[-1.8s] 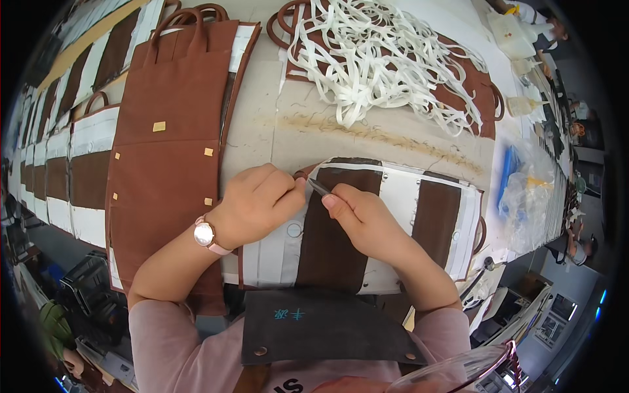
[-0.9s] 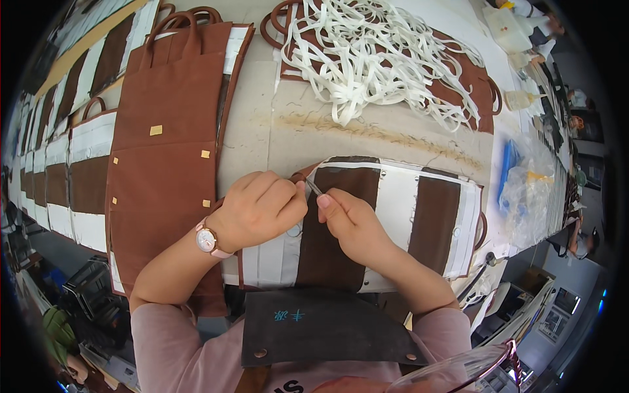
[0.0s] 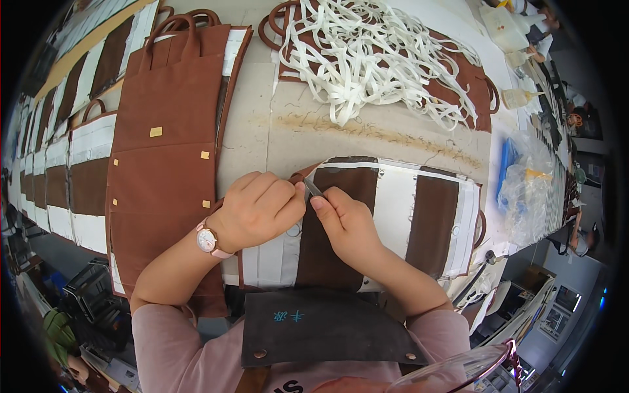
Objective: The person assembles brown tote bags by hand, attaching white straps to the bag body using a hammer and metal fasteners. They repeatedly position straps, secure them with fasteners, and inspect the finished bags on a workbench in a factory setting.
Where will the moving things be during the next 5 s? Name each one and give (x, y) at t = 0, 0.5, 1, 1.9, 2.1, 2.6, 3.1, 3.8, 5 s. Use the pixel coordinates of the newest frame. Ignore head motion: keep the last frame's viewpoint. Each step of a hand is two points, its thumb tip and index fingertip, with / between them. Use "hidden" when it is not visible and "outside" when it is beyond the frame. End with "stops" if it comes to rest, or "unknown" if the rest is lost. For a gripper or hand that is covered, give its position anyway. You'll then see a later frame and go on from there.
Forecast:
small metal thread snips: (314, 190) (315, 190) (316, 190) (389, 205) (481, 251) (480, 268) hidden hidden hidden
left hand: (294, 191)/(293, 196) (293, 192)/(294, 197) (295, 191)/(296, 196) (295, 191)/(298, 194) (283, 168)/(283, 167) (277, 157)/(275, 156) (285, 167)/(281, 156) (275, 161)/(275, 153) (272, 206)/(272, 170)
right hand: (311, 200)/(324, 211) (312, 201)/(322, 211) (313, 200)/(323, 210) (383, 216)/(381, 221) (471, 247)/(471, 256) (479, 267)/(485, 265) (302, 156)/(296, 151) (306, 156)/(305, 151) (286, 166)/(279, 158)

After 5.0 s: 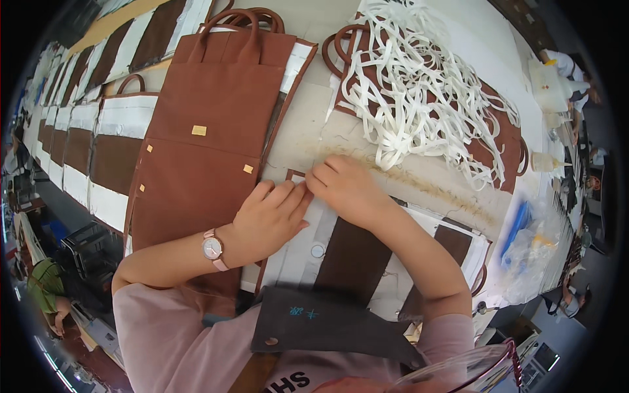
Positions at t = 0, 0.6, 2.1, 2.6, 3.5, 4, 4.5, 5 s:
brown and white striped bag panel: (383, 257) (373, 260) (370, 255) (369, 255) (372, 260) (374, 258) (375, 255) (377, 254)
left hand: (301, 226)/(308, 193) (300, 217)/(309, 196) (302, 219)/(308, 197) (302, 219)/(310, 193) (303, 219)/(312, 188) (300, 223)/(308, 190) (289, 214)/(301, 187) (282, 214)/(296, 189)
right hand: (322, 191)/(317, 183) (331, 188)/(319, 178) (321, 180)/(317, 176) (343, 178)/(343, 169) (329, 188)/(328, 178) (323, 189)/(316, 175) (322, 199)/(314, 183) (316, 196)/(309, 180)

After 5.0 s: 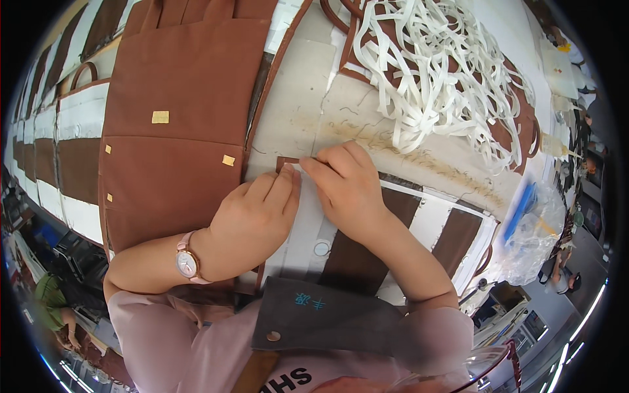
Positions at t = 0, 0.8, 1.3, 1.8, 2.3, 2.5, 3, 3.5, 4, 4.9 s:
left hand: (276, 206)/(291, 176) (285, 184)/(295, 160) (286, 182)/(299, 160) (287, 179)/(294, 159) (293, 172)/(300, 159) (290, 169)/(301, 156) (276, 180)/(300, 163) (273, 192)/(299, 167) stops
right hand: (316, 181)/(307, 163) (326, 182)/(319, 161) (323, 188)/(316, 168) (318, 175)/(313, 161) (328, 172)/(320, 160) (329, 182)/(317, 167) (322, 190)/(315, 170) (320, 193)/(317, 170) (321, 192)/(318, 172) (320, 191)/(316, 167)

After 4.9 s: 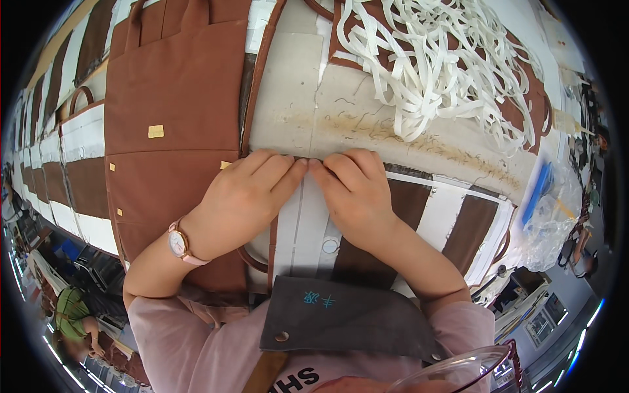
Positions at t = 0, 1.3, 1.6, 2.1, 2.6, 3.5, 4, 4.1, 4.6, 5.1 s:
left hand: (276, 190)/(302, 164) (280, 190)/(313, 162) (279, 193)/(312, 162) (279, 193)/(305, 167) (308, 220)/(328, 172) (306, 213)/(314, 165) (303, 211)/(313, 166) (304, 209)/(311, 165) (332, 225)/(350, 180) (342, 204)/(352, 167)
right hand: (324, 187)/(317, 163) (340, 178)/(335, 164) (338, 189)/(331, 171) (337, 191)/(328, 167) (348, 173)/(352, 152) (347, 186)/(338, 169) (343, 188)/(335, 174) (345, 190)/(336, 178) (369, 169)/(375, 158) (363, 172)/(362, 166)

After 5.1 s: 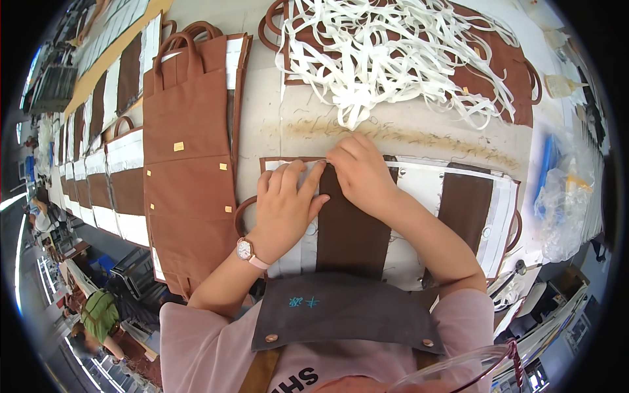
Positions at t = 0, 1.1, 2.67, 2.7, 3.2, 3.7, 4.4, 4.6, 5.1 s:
left hand: (322, 198)/(322, 163) (319, 202)/(311, 167) (340, 209)/(331, 168) (340, 209)/(331, 168) (338, 209)/(332, 167) (336, 208)/(322, 168) (331, 203)/(335, 167) (342, 207)/(351, 174) (354, 205)/(359, 169)
right hand: (336, 168)/(332, 162) (337, 178)/(330, 166) (342, 171)/(339, 164) (344, 171)/(341, 164) (352, 176)/(345, 165) (354, 188)/(345, 171) (359, 172)/(357, 158) (385, 171)/(387, 159) (380, 173)/(375, 161)

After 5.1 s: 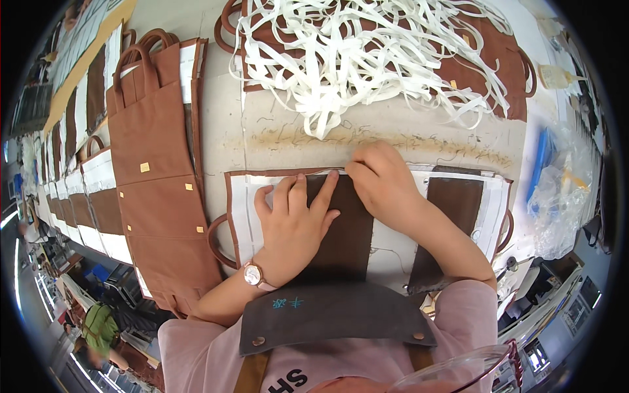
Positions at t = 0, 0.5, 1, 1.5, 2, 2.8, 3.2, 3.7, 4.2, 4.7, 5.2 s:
left hand: (331, 213)/(333, 177) (334, 221)/(338, 190) (333, 226)/(336, 189) (337, 224)/(336, 186) (336, 219)/(333, 179) (339, 222)/(329, 180) (332, 226)/(322, 181) (325, 226)/(319, 182) (320, 225)/(307, 180) (321, 221)/(318, 181) (317, 212)/(322, 177)
right hand: (357, 180)/(350, 168) (354, 190)/(350, 174) (361, 190)/(362, 176) (365, 183)/(367, 174) (362, 187)/(358, 171) (353, 186)/(349, 168) (363, 183)/(358, 172) (360, 186)/(357, 174) (366, 207)/(357, 184) (361, 204)/(350, 177) (352, 197)/(340, 173)

